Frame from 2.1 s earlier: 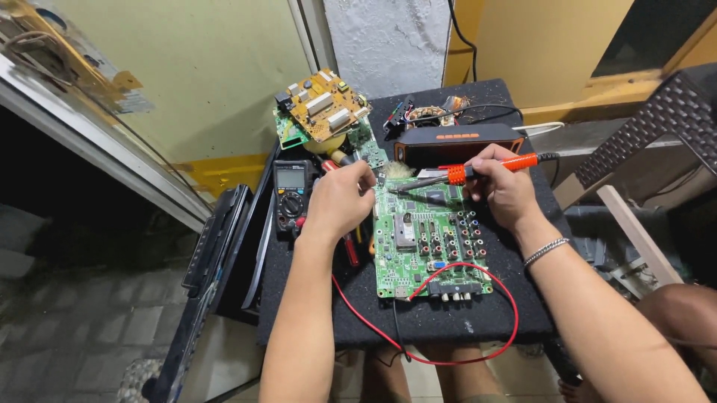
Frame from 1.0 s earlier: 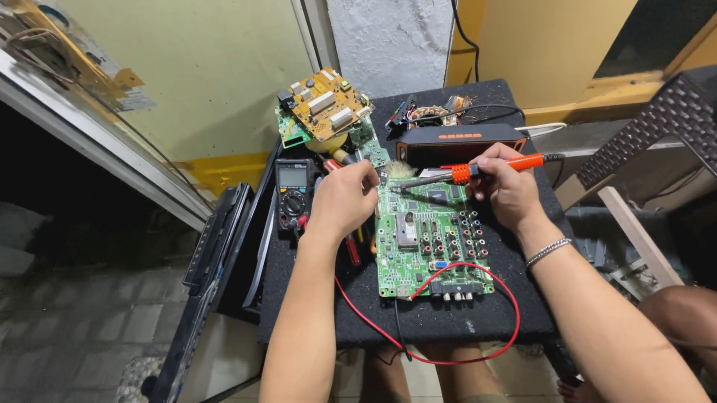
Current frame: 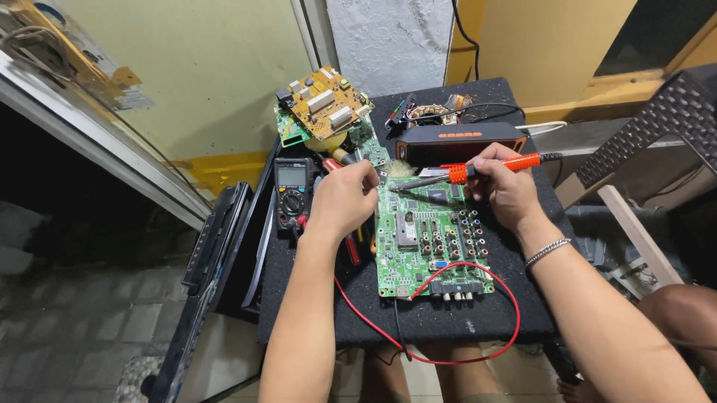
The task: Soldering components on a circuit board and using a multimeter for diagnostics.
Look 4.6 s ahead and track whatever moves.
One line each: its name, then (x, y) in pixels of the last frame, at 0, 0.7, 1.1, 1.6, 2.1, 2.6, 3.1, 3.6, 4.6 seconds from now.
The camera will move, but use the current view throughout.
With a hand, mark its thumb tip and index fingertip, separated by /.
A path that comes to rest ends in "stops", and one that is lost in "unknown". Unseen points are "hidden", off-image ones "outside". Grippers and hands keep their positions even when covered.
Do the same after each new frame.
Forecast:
left hand: (371, 193)/(374, 187) (372, 192)/(373, 187) (369, 189)/(371, 184) (367, 189)/(366, 183) (368, 190)/(367, 185) (368, 189)/(367, 185) (377, 202)/(369, 198) (380, 202)/(369, 198) (358, 201)/(351, 201)

